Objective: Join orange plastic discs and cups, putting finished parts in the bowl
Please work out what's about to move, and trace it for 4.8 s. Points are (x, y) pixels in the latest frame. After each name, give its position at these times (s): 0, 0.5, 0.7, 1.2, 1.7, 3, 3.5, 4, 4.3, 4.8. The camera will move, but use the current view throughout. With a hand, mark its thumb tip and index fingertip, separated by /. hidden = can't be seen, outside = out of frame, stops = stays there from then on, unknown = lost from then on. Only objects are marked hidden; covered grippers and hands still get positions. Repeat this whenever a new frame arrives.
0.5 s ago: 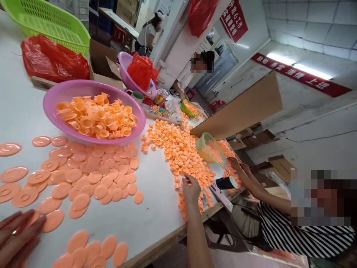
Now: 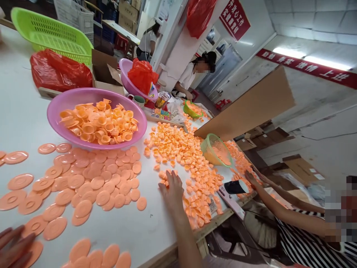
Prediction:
handful of orange plastic cups: (168, 179) (157, 205) (159, 200) (152, 200) stops
orange plastic disc: hidden (35, 225) (35, 225) (24, 226) (16, 226) hidden hidden hidden hidden hidden
orange plastic cup: hidden hidden hidden (49, 217) (16, 227) hidden hidden hidden hidden hidden
orange plastic disc: hidden (29, 253) (29, 253) (29, 253) (29, 253) hidden (31, 243) (27, 240) (19, 243) hidden
orange plastic cup: hidden hidden hidden hidden hidden (150, 185) (33, 240) (22, 240) (12, 244) hidden
right hand: (163, 181)/(167, 172) (157, 183)/(153, 178) (154, 180)/(156, 177) (51, 212)/(46, 218) (36, 216)/(28, 225) (150, 182)/(151, 182) (43, 232)/(43, 234) (34, 238)/(28, 246) (24, 242)/(18, 250) (115, 141)/(124, 135)

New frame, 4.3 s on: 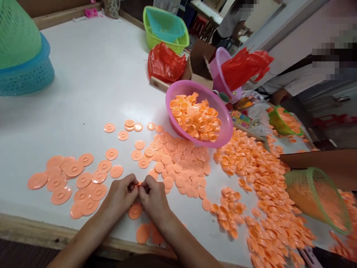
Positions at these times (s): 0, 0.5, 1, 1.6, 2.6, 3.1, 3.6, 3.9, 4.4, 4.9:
orange plastic disc: hidden (127, 190) (130, 188) (133, 187) (193, 142) hidden hidden hidden hidden hidden
orange plastic cup: hidden hidden (215, 210) (136, 187) (196, 144) hidden hidden hidden hidden hidden
orange plastic disc: hidden (124, 207) (124, 207) (124, 207) (124, 207) (133, 189) (134, 190) (133, 190) (134, 185) hidden
orange plastic cup: hidden hidden hidden hidden hidden (228, 196) (141, 190) (135, 191) (136, 185) hidden
left hand: (138, 187)/(136, 190) (121, 188)/(123, 184) unknown
right hand: (143, 188)/(142, 192) (227, 146)/(227, 140) (223, 209)/(223, 214) (143, 186)/(141, 188) (199, 146)/(197, 146) (237, 198)/(233, 194) (144, 188)/(144, 191) (141, 189)/(140, 193) (138, 190)/(137, 195) (243, 167)/(237, 165)

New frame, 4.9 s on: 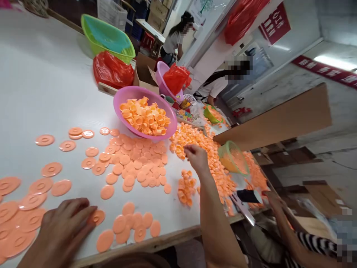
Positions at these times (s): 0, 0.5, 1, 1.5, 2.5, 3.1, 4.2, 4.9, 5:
orange plastic disc: (97, 217) (100, 208) (99, 208) (100, 206) (157, 195) (160, 191) hidden hidden hidden
orange plastic cup: hidden hidden (182, 182) (179, 181) (160, 195) (162, 192) hidden hidden hidden
orange plastic cup: hidden hidden hidden hidden hidden hidden (171, 215) (118, 196) (109, 201)
left hand: (93, 216)/(96, 209) (97, 210)/(99, 202) (91, 213)/(101, 204) (94, 210)/(99, 202) (157, 197)/(157, 197) (161, 196)/(161, 195) (155, 203)/(158, 208) (97, 210)/(102, 203) (98, 210)/(103, 203)
right hand: (183, 148)/(181, 148) (179, 188)/(181, 189) (185, 179)/(186, 184) (180, 177)/(181, 182) (163, 193)/(162, 198) (164, 193)/(164, 199) (186, 156)/(183, 154) (122, 192)/(121, 194) (113, 197)/(111, 199)

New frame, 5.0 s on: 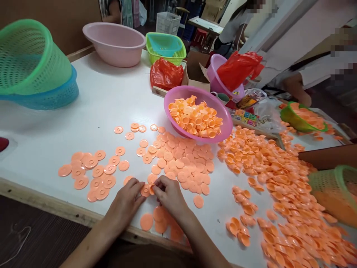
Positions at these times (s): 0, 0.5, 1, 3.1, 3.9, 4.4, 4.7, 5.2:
orange plastic cup: (152, 189) (147, 185) (145, 186) hidden hidden hidden hidden hidden
orange plastic disc: hidden hidden hidden hidden (144, 155) (144, 155) (144, 155) (141, 149)
orange plastic cup: hidden hidden hidden (242, 185) (181, 155) (155, 153) (151, 153) (144, 150)
left hand: (143, 193)/(147, 189) (144, 187)/(144, 190) (144, 187)/(142, 195) (144, 169)/(148, 159) (129, 134)/(127, 125) (133, 152)/(136, 146) (138, 156)/(141, 154) (138, 148)/(143, 149)
right hand: (156, 187)/(154, 189) (151, 189)/(150, 193) (148, 190)/(148, 194) (244, 181)/(245, 186) (181, 153)/(182, 155) (156, 151)/(156, 153) (152, 150)/(153, 152) (148, 149)/(146, 151)

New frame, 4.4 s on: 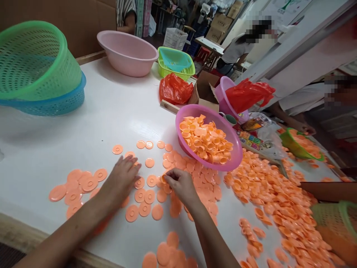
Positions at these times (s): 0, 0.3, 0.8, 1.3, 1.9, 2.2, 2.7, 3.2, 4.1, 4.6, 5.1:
orange plastic disc: (152, 181) (152, 181) (148, 172) (150, 168) hidden hidden hidden hidden hidden hidden hidden
orange plastic cup: (164, 179) (160, 178) (151, 173) (152, 169) hidden hidden hidden hidden hidden hidden hidden
orange plastic disc: (150, 197) (150, 197) (150, 197) (150, 197) (150, 197) (150, 193) (150, 188) (150, 189) (150, 185) hidden hidden
orange plastic cup: hidden hidden hidden hidden hidden (247, 229) (245, 225) (158, 188) (151, 186) hidden hidden
left hand: (139, 174)/(142, 167) (144, 179)/(146, 176) (146, 171)/(150, 171) (148, 171)/(148, 173) unknown
right hand: (165, 176)/(165, 179) (161, 174)/(161, 177) (155, 171)/(154, 174) (153, 171)/(151, 173) (260, 195)/(254, 194) (264, 235)/(256, 224) (248, 224)/(244, 224) (163, 186)/(162, 188) (154, 189)/(152, 192) (245, 177)/(244, 171) outside/(247, 267)

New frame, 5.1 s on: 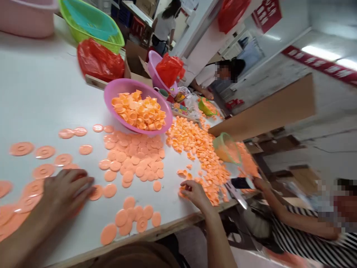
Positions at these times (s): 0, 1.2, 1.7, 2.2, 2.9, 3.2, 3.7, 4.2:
orange plastic cup: (182, 191) (99, 185) hidden hidden hidden hidden hidden hidden
orange plastic disc: hidden hidden (79, 208) (90, 200) (88, 202) (92, 196) (89, 193) (92, 199)
orange plastic cup: hidden hidden hidden (185, 191) (92, 201) (94, 195) (92, 193) (90, 207)
right hand: (188, 191)/(184, 188) (103, 187)/(104, 192) (154, 121)/(157, 120) (190, 189)/(190, 192) (100, 196)/(98, 201) (100, 195)/(99, 200) (96, 195)/(95, 200) (99, 204)/(92, 195)

